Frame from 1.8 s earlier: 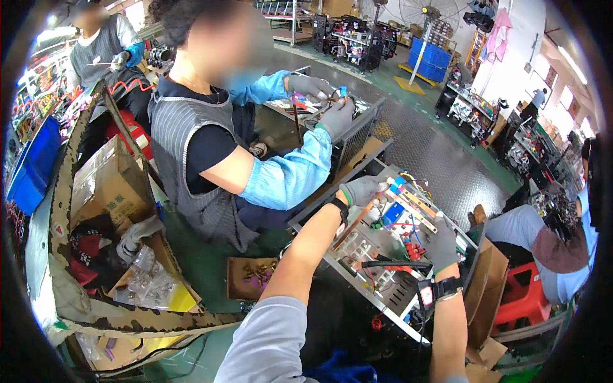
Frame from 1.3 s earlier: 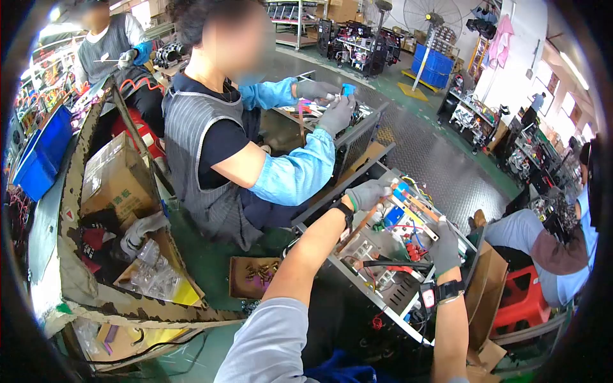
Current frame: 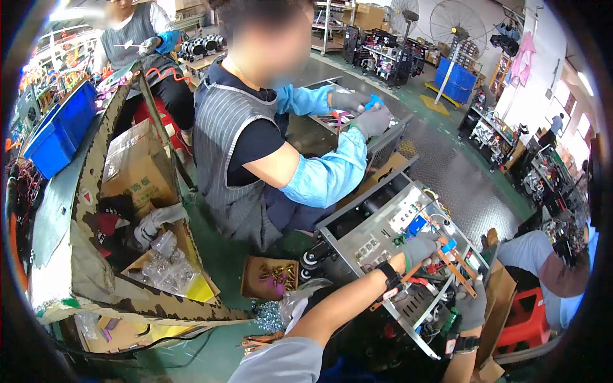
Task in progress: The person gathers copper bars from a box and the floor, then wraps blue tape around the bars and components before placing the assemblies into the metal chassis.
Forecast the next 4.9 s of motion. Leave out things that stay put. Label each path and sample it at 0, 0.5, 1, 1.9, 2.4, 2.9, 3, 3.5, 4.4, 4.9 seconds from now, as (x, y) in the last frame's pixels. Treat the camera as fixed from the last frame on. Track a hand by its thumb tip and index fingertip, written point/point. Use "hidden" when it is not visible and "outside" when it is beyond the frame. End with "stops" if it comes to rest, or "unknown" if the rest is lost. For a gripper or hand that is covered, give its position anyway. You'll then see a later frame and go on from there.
copper bar assembly with blue ring: (447, 253) (444, 252) (447, 255) (441, 255) (473, 201) (458, 194) (451, 190) (425, 199) (423, 200) (419, 205)
left hand: (441, 243)/(445, 244) (439, 243)/(442, 243) (442, 247)/(446, 247) (431, 239)/(432, 242) (464, 192)/(468, 193) (449, 180)/(452, 185) (442, 178)/(446, 183) (418, 191)/(422, 194) (416, 194)/(418, 198) (414, 195)/(417, 198)
right hand: (480, 278)/(472, 275) (481, 275)/(473, 275) (484, 279)/(475, 278) (483, 275)/(472, 269) (484, 284)/(474, 277) (467, 199)/(465, 198) (487, 193)/(485, 193) (446, 228)/(450, 229) (434, 222)/(437, 217) (448, 215)/(441, 217)

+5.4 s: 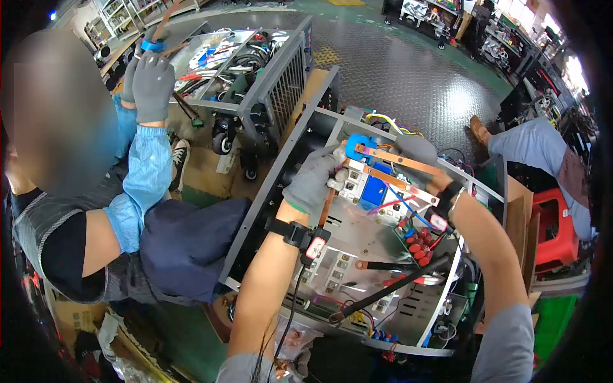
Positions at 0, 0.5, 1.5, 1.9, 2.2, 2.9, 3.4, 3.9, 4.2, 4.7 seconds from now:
copper bar assembly with blue ring: (362, 156) (361, 160) (363, 159) (359, 160) (360, 160) (361, 164) (363, 166) (368, 166) stops
left hand: (343, 151)/(356, 150) (344, 156)/(355, 147) (343, 154)/(356, 150) (342, 153)/(355, 153) (342, 154)/(355, 153) (349, 154)/(361, 153) (350, 155)/(359, 148) (356, 154)/(359, 160) (360, 160)/(366, 168) (357, 163)/(360, 170)
right hand: (393, 156)/(394, 152) (400, 207)/(399, 196) (396, 215)/(397, 206) (396, 220)/(397, 205) (395, 256)/(397, 242) (398, 188)/(397, 174) (396, 187)/(398, 170) (410, 181)/(409, 175) (408, 181)/(406, 177) (391, 171)/(387, 161)

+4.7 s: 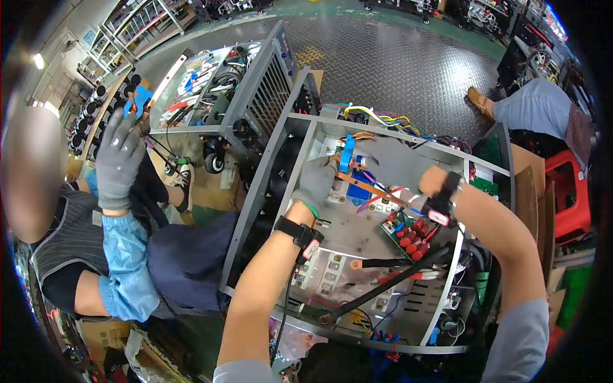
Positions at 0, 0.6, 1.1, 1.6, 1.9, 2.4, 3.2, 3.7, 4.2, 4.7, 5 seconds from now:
copper bar assembly with blue ring: (349, 167) (346, 169) (344, 173) (349, 169) (351, 163) (347, 166) (359, 185) (337, 177) stops
copper bar assembly with blue ring: (139, 101) (139, 101) (139, 101) (139, 101) (139, 101) (210, 123) (213, 124) (199, 110) (194, 95) (172, 79) (176, 89)
left hand: (335, 162)/(341, 167) (334, 162)/(339, 164) (333, 163)/(339, 165) (335, 158)/(342, 163) (336, 158)/(344, 163) (335, 175)/(327, 165) (344, 174)/(341, 173) (166, 160)/(166, 163) (157, 132)/(172, 131) (173, 129)/(129, 97) (170, 137)/(155, 100)
right hand: (369, 164)/(365, 154) (360, 141)/(353, 132) (348, 148)/(338, 147) (364, 162)/(340, 139) (358, 186)/(350, 158) (241, 124)/(250, 118) (208, 103)/(233, 117) (188, 104)/(202, 93) (167, 82)/(184, 76) (156, 71)/(173, 64) (159, 72)/(183, 61)

